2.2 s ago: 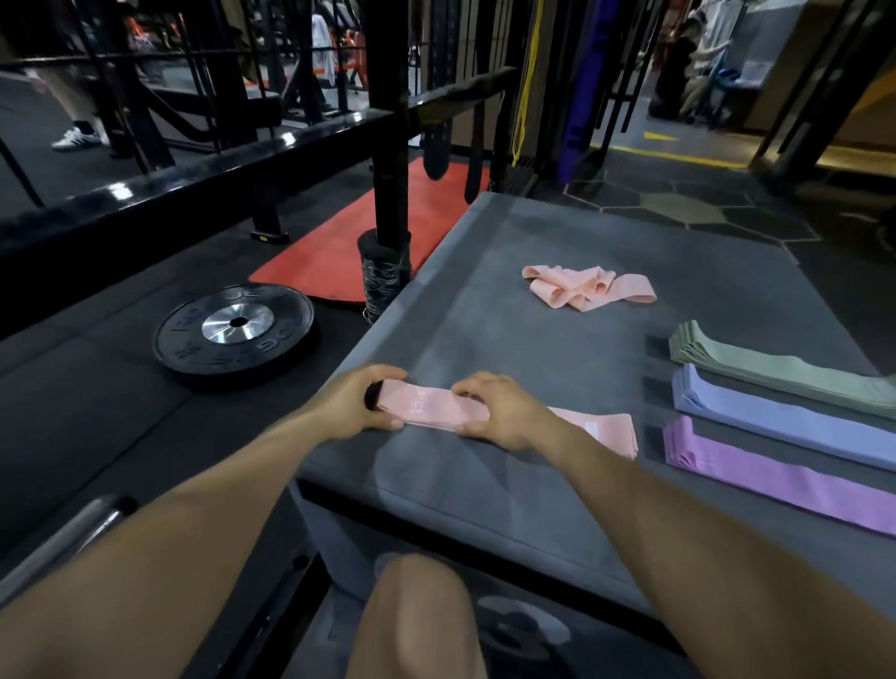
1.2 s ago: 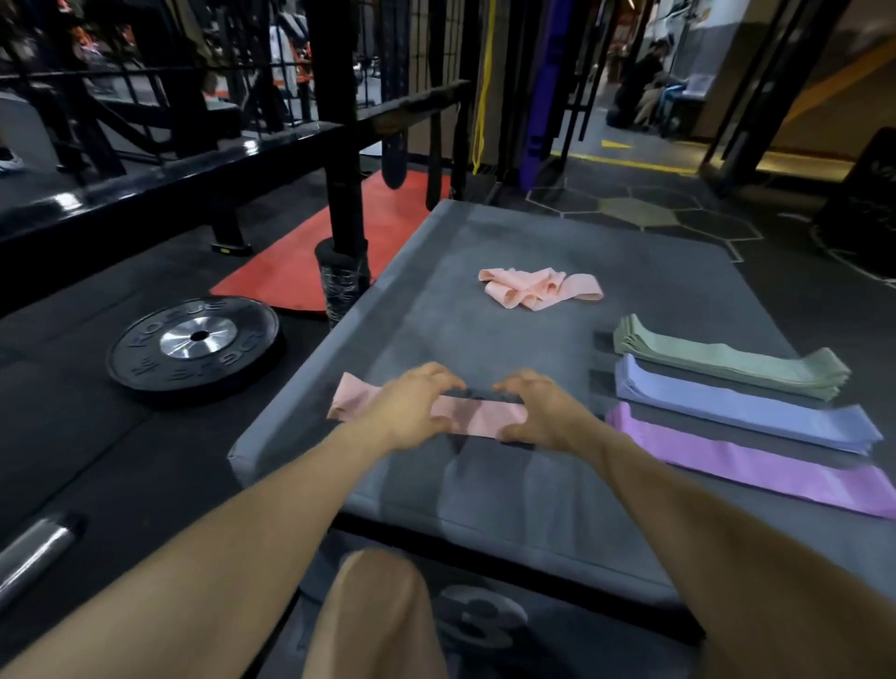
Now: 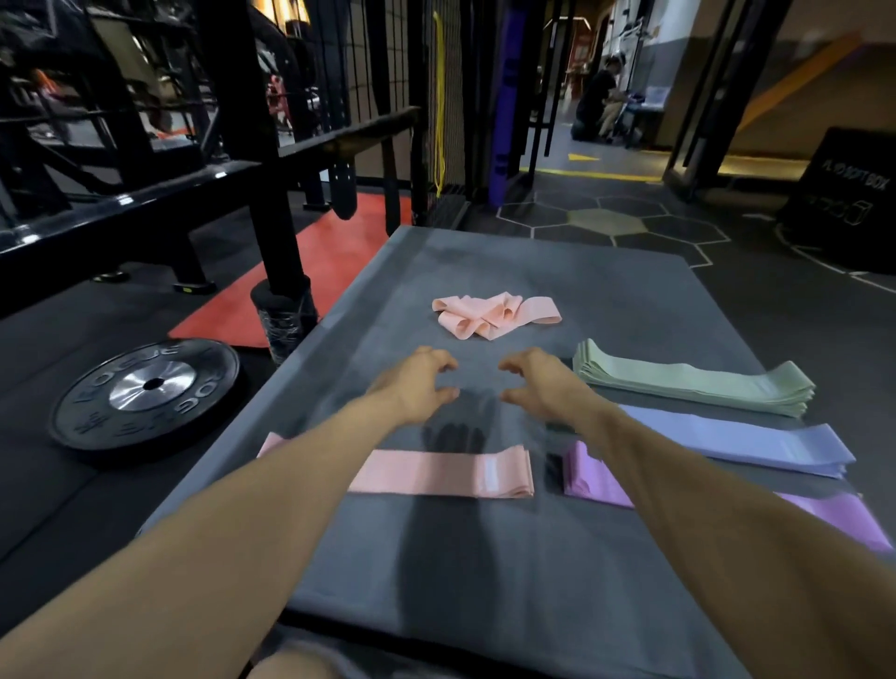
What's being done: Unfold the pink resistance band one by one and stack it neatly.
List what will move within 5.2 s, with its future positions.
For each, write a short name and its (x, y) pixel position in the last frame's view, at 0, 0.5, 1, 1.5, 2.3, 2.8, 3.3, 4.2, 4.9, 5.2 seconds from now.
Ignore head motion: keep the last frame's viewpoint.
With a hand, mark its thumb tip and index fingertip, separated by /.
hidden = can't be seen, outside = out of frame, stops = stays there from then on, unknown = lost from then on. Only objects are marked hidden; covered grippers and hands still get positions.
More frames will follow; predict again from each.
pink resistance band: (479, 314) (479, 314) (485, 307) (497, 294) (502, 286) (486, 319) (506, 351) (548, 365) (532, 366) (540, 353)
left hand: (456, 389)/(453, 363) (455, 324)/(448, 305) (459, 297)/(463, 295) (483, 216)/(492, 210) (496, 177)/(512, 165) (478, 183)/(493, 179) (505, 195)/(523, 195) (549, 264)/(562, 195) (536, 228)/(523, 215) (521, 212)/(512, 205)
right hand: (498, 395)/(502, 365) (495, 326)/(502, 327) (507, 325)/(508, 315) (487, 265)/(498, 253) (514, 213)/(529, 198) (564, 215)/(571, 221) (555, 212)/(551, 235) (558, 202)/(555, 215) (563, 305)/(536, 270) (506, 358)/(511, 340)

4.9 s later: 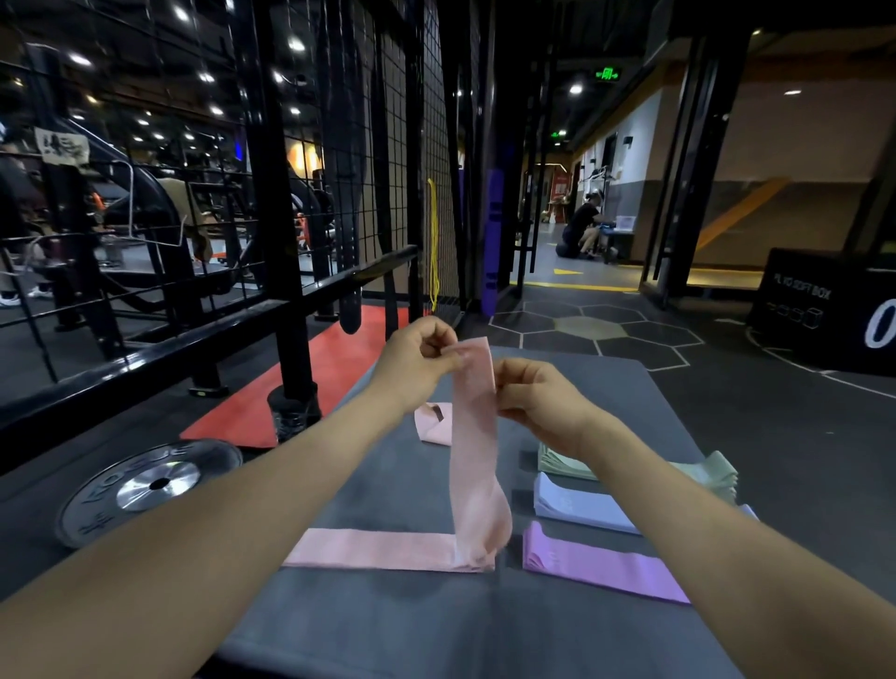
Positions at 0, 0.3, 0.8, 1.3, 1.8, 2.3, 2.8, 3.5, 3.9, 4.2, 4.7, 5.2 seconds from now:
pink resistance band: (476, 451) (484, 442) (451, 431) (480, 489) (459, 497) (472, 498) (440, 510) (436, 503) (463, 504) (445, 523) (434, 518) (482, 491)
left hand: (470, 355)/(457, 349) (460, 345)/(450, 343) (360, 397)/(352, 399) (481, 441)/(486, 436) (503, 481)/(503, 466) (481, 470)/(468, 491) (470, 459)/(470, 469) (469, 438)/(470, 441) (478, 423)/(479, 439) (474, 419)/(466, 448) (448, 442)/(429, 463) (449, 480)/(453, 485)
right hand: (492, 405)/(470, 382) (456, 444)/(462, 432) (531, 473)/(524, 479) (497, 467)/(489, 460) (498, 488)/(496, 472) (523, 456)/(536, 418) (537, 456)/(541, 453) (559, 457)/(554, 432) (536, 479)/(530, 442) (484, 519)/(486, 453) (494, 463)/(497, 474) (522, 391)/(528, 414)

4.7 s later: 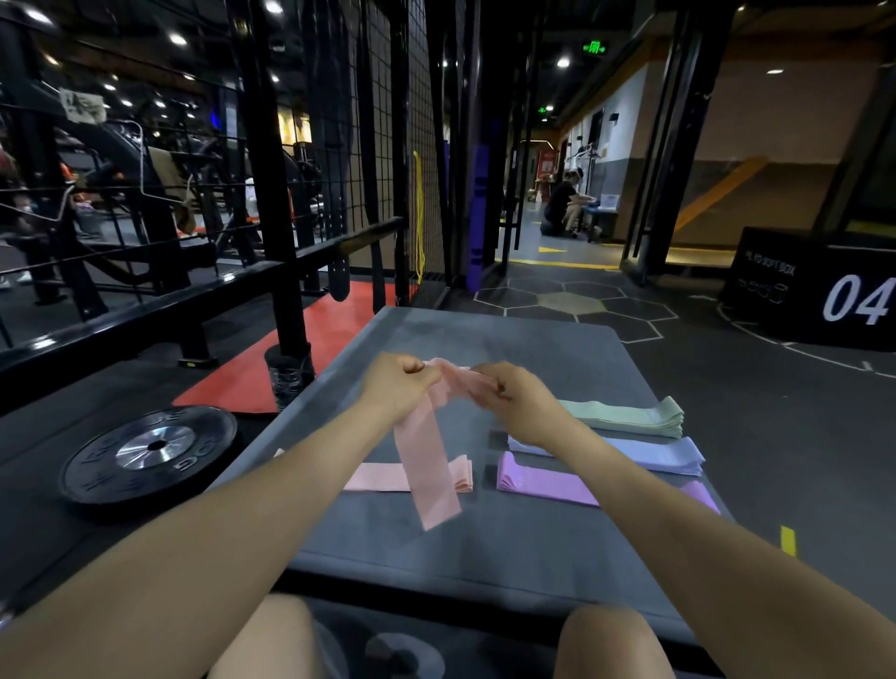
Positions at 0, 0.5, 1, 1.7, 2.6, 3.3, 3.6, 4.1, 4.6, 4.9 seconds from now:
pink resistance band: (420, 431) (460, 410) (465, 427) (375, 456) (360, 471) (365, 471) (361, 469) (343, 470) (356, 468) (356, 468)
left hand: (432, 372)/(416, 386) (432, 403)/(436, 409) (420, 480)/(413, 462) (288, 442)/(267, 460) (271, 449)/(266, 465) (278, 460)/(272, 460) (279, 460)/(272, 457) (268, 463)/(271, 452) (293, 447)/(295, 429) (369, 488)/(375, 443)
right hand: (470, 386)/(473, 396) (493, 325)/(499, 345) (543, 356)/(541, 374) (484, 428)/(491, 445) (460, 454)/(467, 464) (476, 465)/(478, 460) (398, 457)/(399, 437) (330, 489)/(333, 455) (348, 480)/(351, 441) (408, 493)/(414, 446)

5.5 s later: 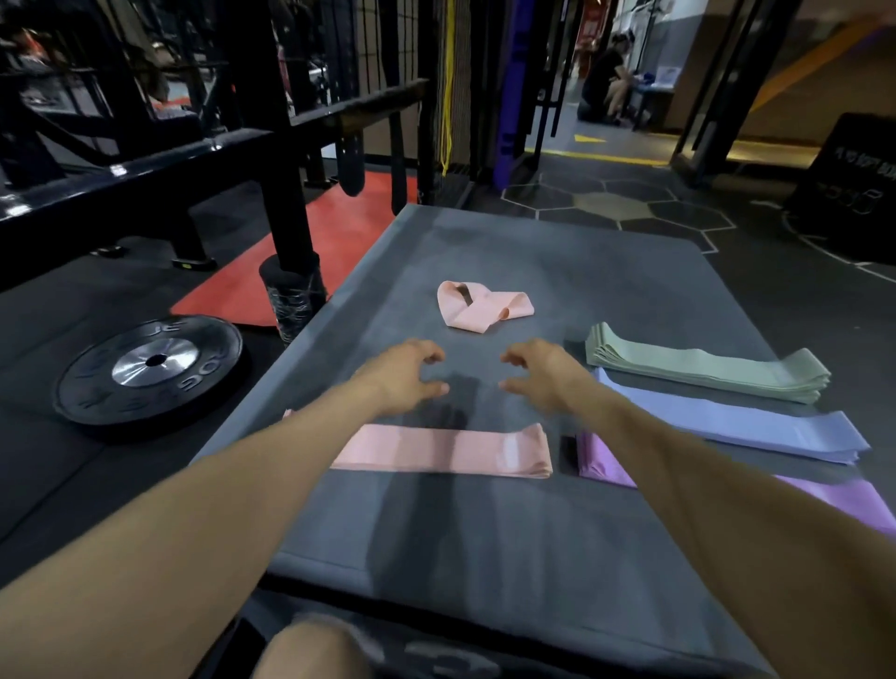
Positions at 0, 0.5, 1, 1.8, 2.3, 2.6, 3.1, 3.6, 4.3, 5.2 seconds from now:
pink resistance band: (482, 308) (481, 305) (507, 300) (460, 296) (532, 499) (554, 493) (575, 454) (517, 431) (550, 436) (501, 426)
left hand: (446, 387)/(439, 355) (467, 328)/(453, 300) (480, 293)/(504, 282) (486, 145)/(511, 140) (476, 280)/(502, 288) (490, 341)/(504, 342) (424, 406)/(442, 404) (384, 391)/(388, 409) (408, 423)/(400, 444) (333, 483)/(359, 422)
right hand: (500, 381)/(502, 354) (516, 323)/(508, 313) (514, 316)/(523, 286) (478, 267)/(471, 253) (520, 389)/(555, 411) (603, 371)/(651, 397) (664, 353)/(698, 369) (667, 412)/(650, 384) (733, 389)/(728, 423) (664, 400)/(653, 410)

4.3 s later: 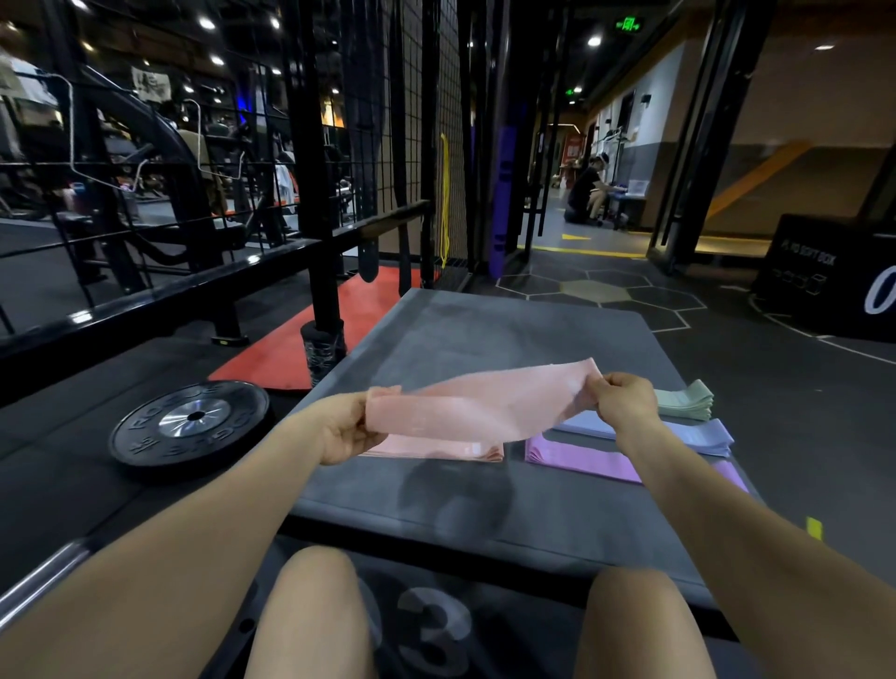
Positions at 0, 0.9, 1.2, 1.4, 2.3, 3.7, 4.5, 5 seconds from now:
stack of pink resistance bands: (413, 448) (413, 448) (413, 448) (413, 448) (413, 448) (390, 435) (391, 436) (403, 438)
pink resistance band: (483, 403) (455, 399) (434, 404) (423, 402) (408, 441) (394, 441) hidden hidden
left hand: (400, 395)/(395, 404) (356, 428)/(373, 392) (346, 404)/(344, 398) (326, 395)/(331, 390) (321, 420)/(318, 421) (320, 433)/(319, 424) (324, 435)/(302, 442) (318, 431)/(305, 440)
right hand: (594, 379)/(589, 396) (556, 388)/(551, 395) (545, 397)/(538, 397) (536, 409)/(522, 395) (497, 423)/(502, 431) (388, 456)/(391, 424) (387, 452)/(392, 427) (425, 450)/(413, 445)

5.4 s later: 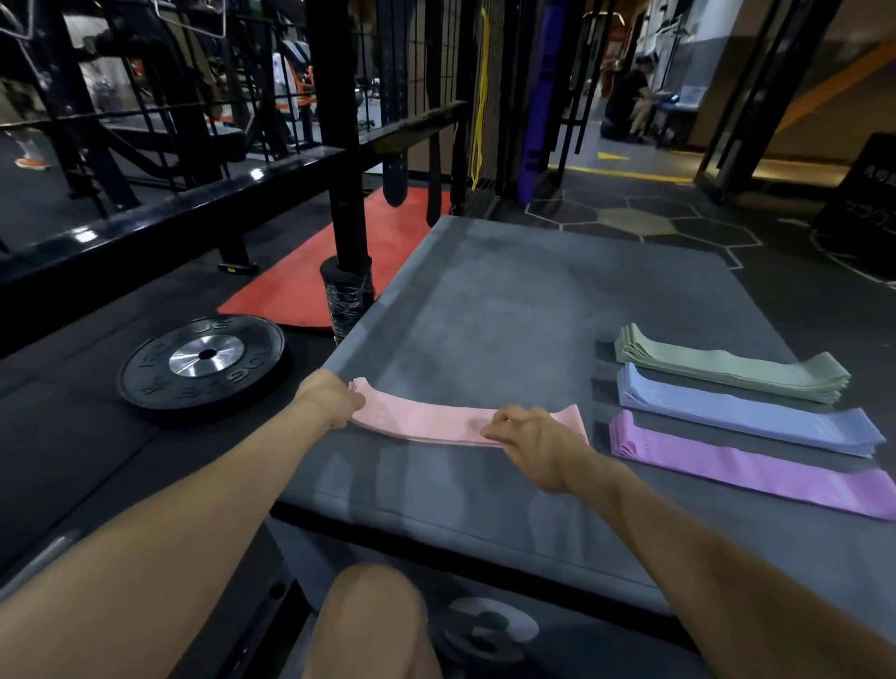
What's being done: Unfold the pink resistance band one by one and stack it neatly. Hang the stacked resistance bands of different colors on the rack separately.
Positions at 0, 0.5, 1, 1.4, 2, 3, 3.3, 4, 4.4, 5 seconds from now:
stack of pink resistance bands: (462, 426) (482, 427) (575, 436) (587, 433) (577, 431) (619, 442) stops
left hand: (356, 404)/(347, 410) (441, 362)/(437, 365) (547, 399)/(540, 400) (576, 417)/(563, 415) (555, 440)/(561, 415) (637, 432)/(614, 417) (617, 432)/(606, 414) (633, 434)/(609, 421) (649, 434)/(654, 428) (737, 420)/(741, 415)
right hand: (505, 437)/(475, 425) (512, 439)/(482, 425) (592, 439)/(580, 443) (599, 434)/(583, 437) (597, 435)/(586, 438) (750, 471)/(729, 453) (769, 480)/(743, 468) (771, 488)/(737, 473) (770, 486)/(736, 473) (779, 487)/(742, 472)

